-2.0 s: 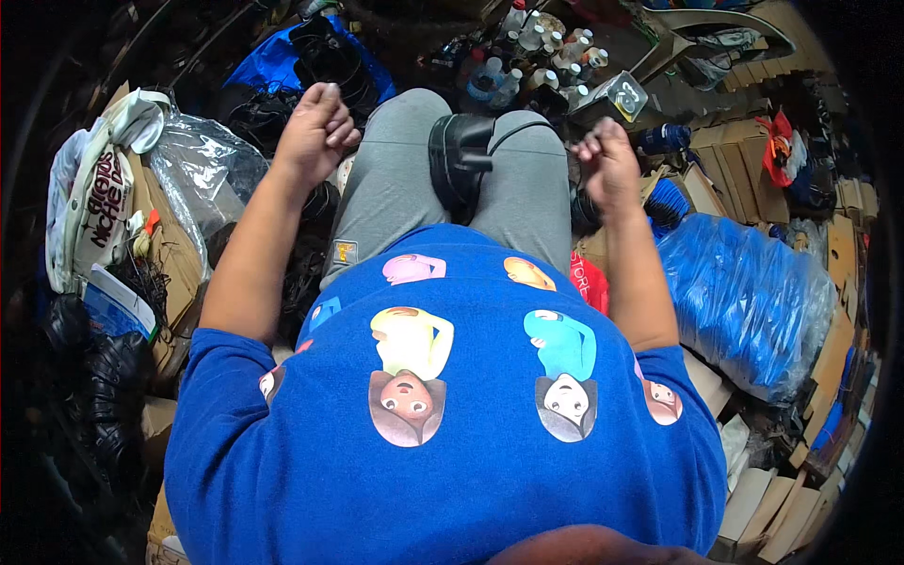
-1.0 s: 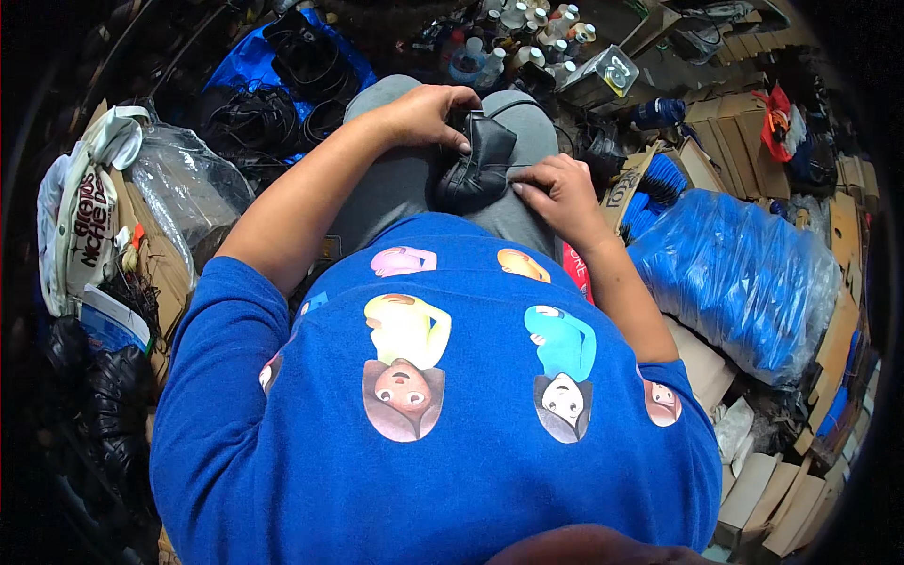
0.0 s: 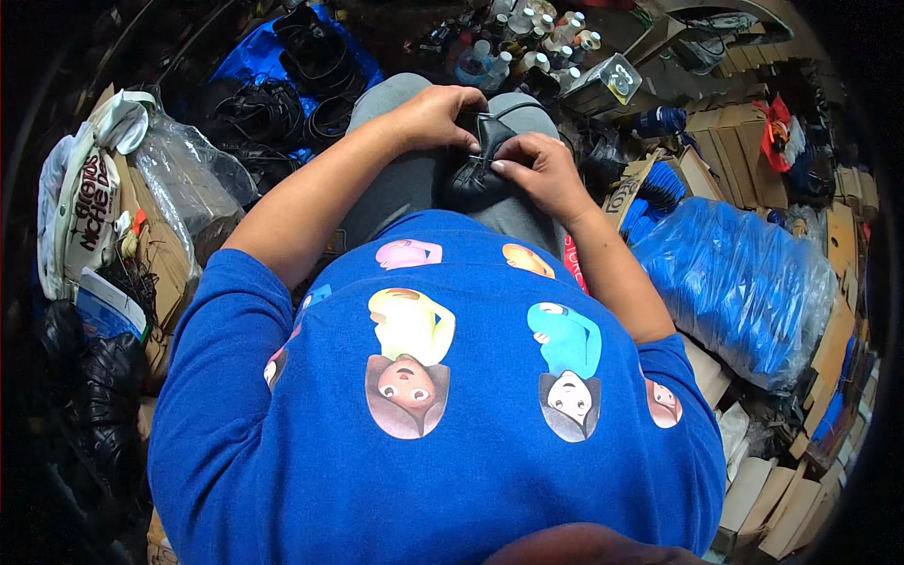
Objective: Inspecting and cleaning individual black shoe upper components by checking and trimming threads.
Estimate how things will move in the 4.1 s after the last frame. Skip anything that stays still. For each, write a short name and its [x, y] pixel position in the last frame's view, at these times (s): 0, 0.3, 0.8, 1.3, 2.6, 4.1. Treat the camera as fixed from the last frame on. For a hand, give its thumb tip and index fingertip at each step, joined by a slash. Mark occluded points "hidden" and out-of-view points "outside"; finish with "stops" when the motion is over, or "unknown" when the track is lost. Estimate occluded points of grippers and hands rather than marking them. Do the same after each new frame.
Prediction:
needle with black thread: [483, 160] [447, 123] [457, 159] [467, 160] hidden hidden
left hand: [470, 150]/[482, 110] [415, 136]/[442, 122] [429, 158]/[440, 150] [439, 164]/[453, 156] [433, 150]/[445, 147] [456, 144]/[472, 106]

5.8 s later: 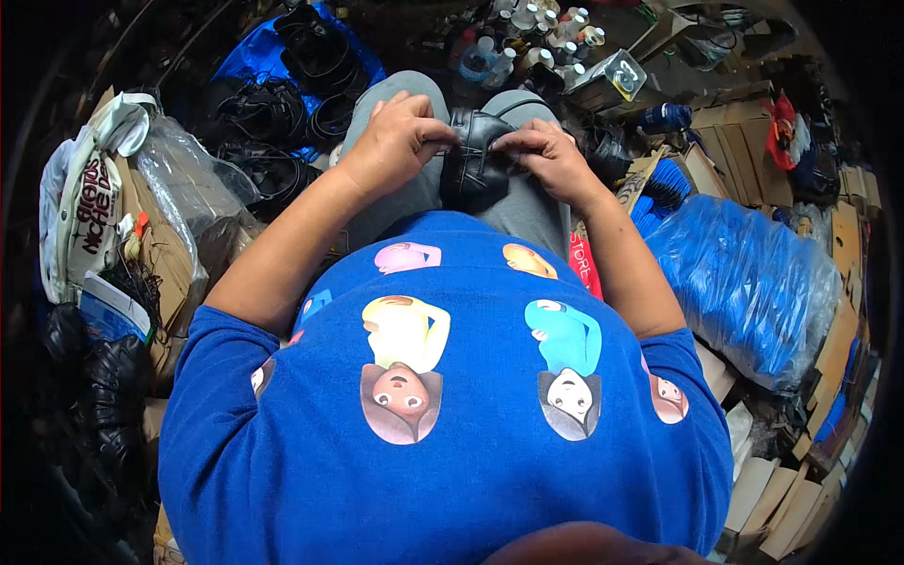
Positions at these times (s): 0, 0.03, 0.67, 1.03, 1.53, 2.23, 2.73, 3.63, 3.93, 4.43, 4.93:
black leather shoe: [473, 157] [473, 157] [472, 153] [478, 150] [478, 158] [464, 155] [455, 150] [489, 172] [488, 169] stops
needle with black thread: hidden hidden hidden hidden hidden hidden hidden [561, 158] [507, 183] [504, 167] [504, 162]
needle with black thread: [462, 145] [462, 145] [469, 142] [478, 132] hidden hidden hidden hidden hidden hidden hidden
left hand: [437, 146]/[453, 139] [437, 147]/[453, 140] [443, 148]/[456, 135] [462, 140]/[461, 125] [440, 157]/[456, 149] [370, 88]/[380, 92] [347, 85]/[343, 108] [471, 162]/[499, 119] [473, 167]/[498, 128] [473, 159]/[499, 130] [472, 156]/[500, 122]
right hand: [513, 161]/[496, 148] [513, 161]/[496, 148] [499, 158]/[488, 138] [484, 135]/[487, 128] [502, 162]/[493, 153] [507, 127]/[499, 130] [595, 114]/[588, 123] [558, 167]/[543, 146] [529, 196]/[527, 190] [526, 181]/[524, 174] [527, 175]/[524, 168]

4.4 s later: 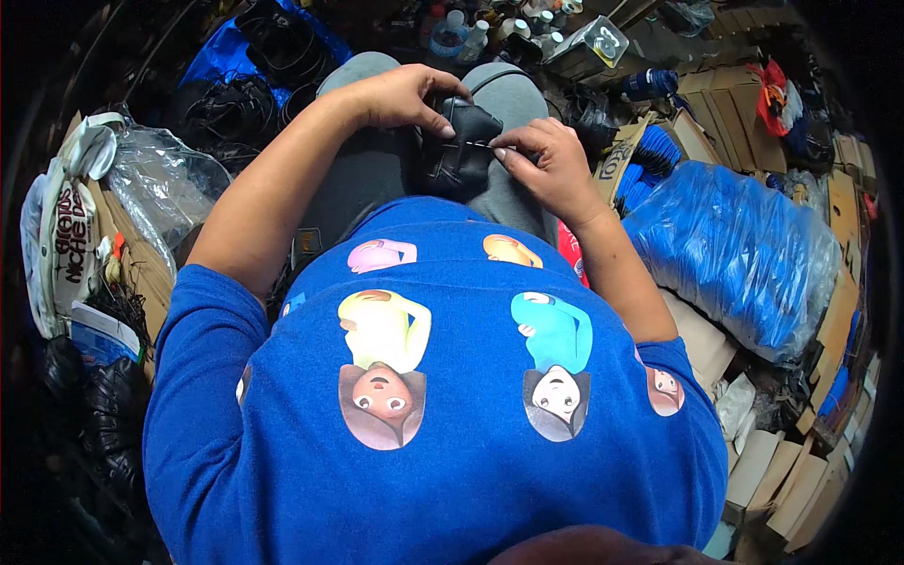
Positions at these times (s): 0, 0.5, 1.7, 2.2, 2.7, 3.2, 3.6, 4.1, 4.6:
needle with black thread: [479, 144] [479, 138] [472, 129] [460, 129] [424, 117] [442, 136] [450, 133] [447, 127] [451, 119]
left hand: [446, 138]/[473, 106] [445, 135]/[472, 97] [449, 124]/[465, 89] [452, 129]/[467, 94] [401, 127]/[421, 110] [412, 137]/[430, 127] [420, 138]/[438, 131] [416, 133]/[430, 122] [437, 129]/[436, 112]
right hand: [504, 156]/[502, 150] [504, 150]/[501, 144] [492, 138]/[486, 128] [483, 138]/[483, 129] [494, 144]/[475, 131] [502, 140]/[474, 131] [495, 143]/[471, 131] [488, 143]/[466, 125] [461, 119]/[460, 112]

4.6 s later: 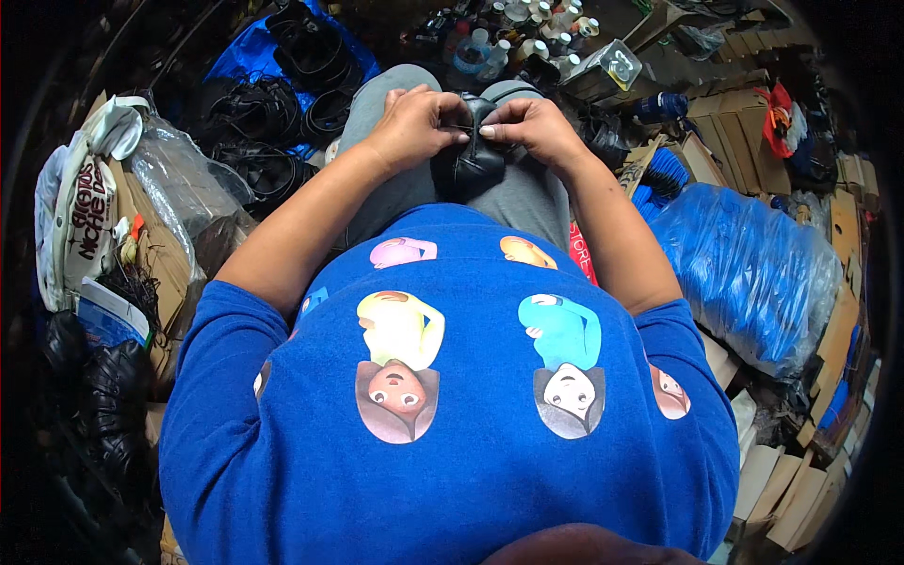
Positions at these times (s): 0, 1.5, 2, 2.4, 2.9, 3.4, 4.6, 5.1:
needle with black thread: hidden hidden [504, 138] [498, 139] [493, 140] [462, 124] [469, 133] [480, 131]
left hand: [462, 141]/[462, 125] [405, 78]/[409, 80] [460, 133]/[478, 101] [461, 133]/[478, 102] [474, 134]/[487, 110] [436, 133]/[459, 116] [452, 138]/[464, 128] [461, 133]/[456, 121]
right hand: [486, 134]/[484, 127] [564, 109]/[554, 112] [529, 150]/[526, 143] [523, 148]/[517, 140] [515, 150]/[507, 139] [517, 152]/[502, 139] [506, 149]/[492, 131] [490, 137]/[491, 134]

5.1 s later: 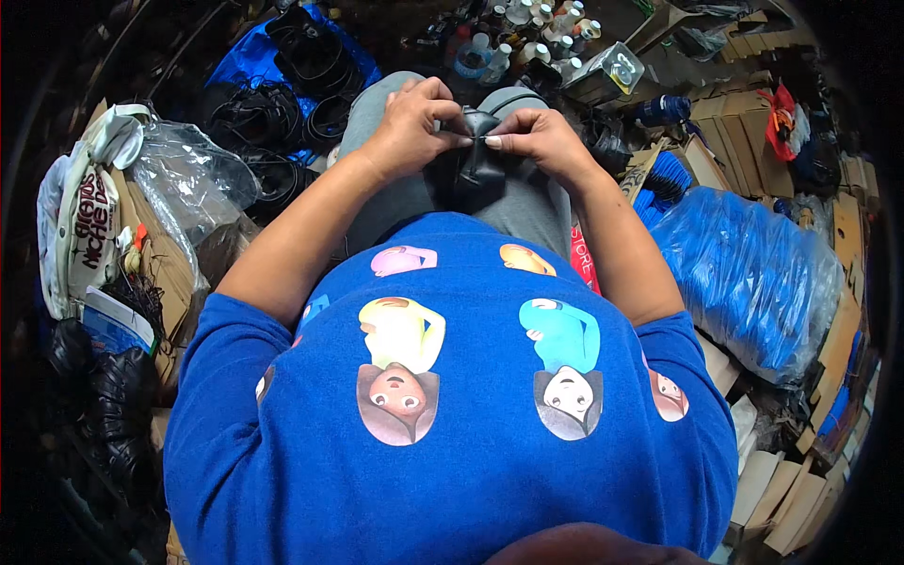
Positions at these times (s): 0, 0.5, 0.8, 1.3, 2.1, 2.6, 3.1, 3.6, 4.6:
needle with black thread: hidden hidden hidden hidden [512, 169] [502, 159] [494, 154] [484, 155] [461, 154]
left hand: [461, 141]/[456, 129] [441, 151]/[455, 145] [351, 154]/[351, 148] [380, 79]/[384, 91] [472, 154]/[485, 125] [470, 155]/[484, 127] [476, 153]/[486, 129] [468, 140]/[480, 108] [444, 156]/[455, 143]
right hand: [490, 145]/[492, 141] [510, 160]/[502, 152] [554, 161]/[556, 155] [570, 100]/[566, 122] [537, 177]/[529, 164] [525, 167]/[520, 160] [514, 161]/[503, 152] [505, 172]/[499, 160] [517, 164]/[498, 154]

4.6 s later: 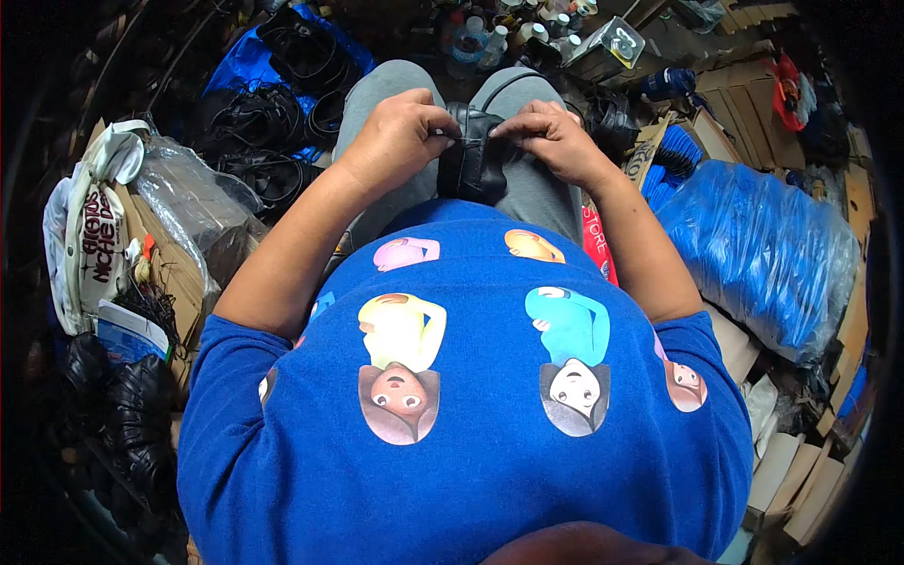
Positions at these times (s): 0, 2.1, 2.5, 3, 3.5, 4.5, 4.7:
needle with black thread: [460, 138] [494, 127] [521, 117] [550, 108] hidden hidden hidden
needle with black thread: hidden [447, 132] [415, 119] [374, 104] [415, 109] [493, 123] [494, 124]
left hand: [443, 142]/[453, 128] [428, 137]/[423, 131] [420, 138]/[434, 131] [358, 110]/[357, 104] [387, 47]/[398, 65] [461, 122]/[469, 101] [460, 120]/[467, 98]
right hand: [520, 145]/[499, 137] [509, 132]/[517, 131] [510, 135]/[497, 134] [554, 116]/[552, 115] [558, 64]/[546, 81] [520, 131]/[515, 125] [519, 129]/[514, 123]

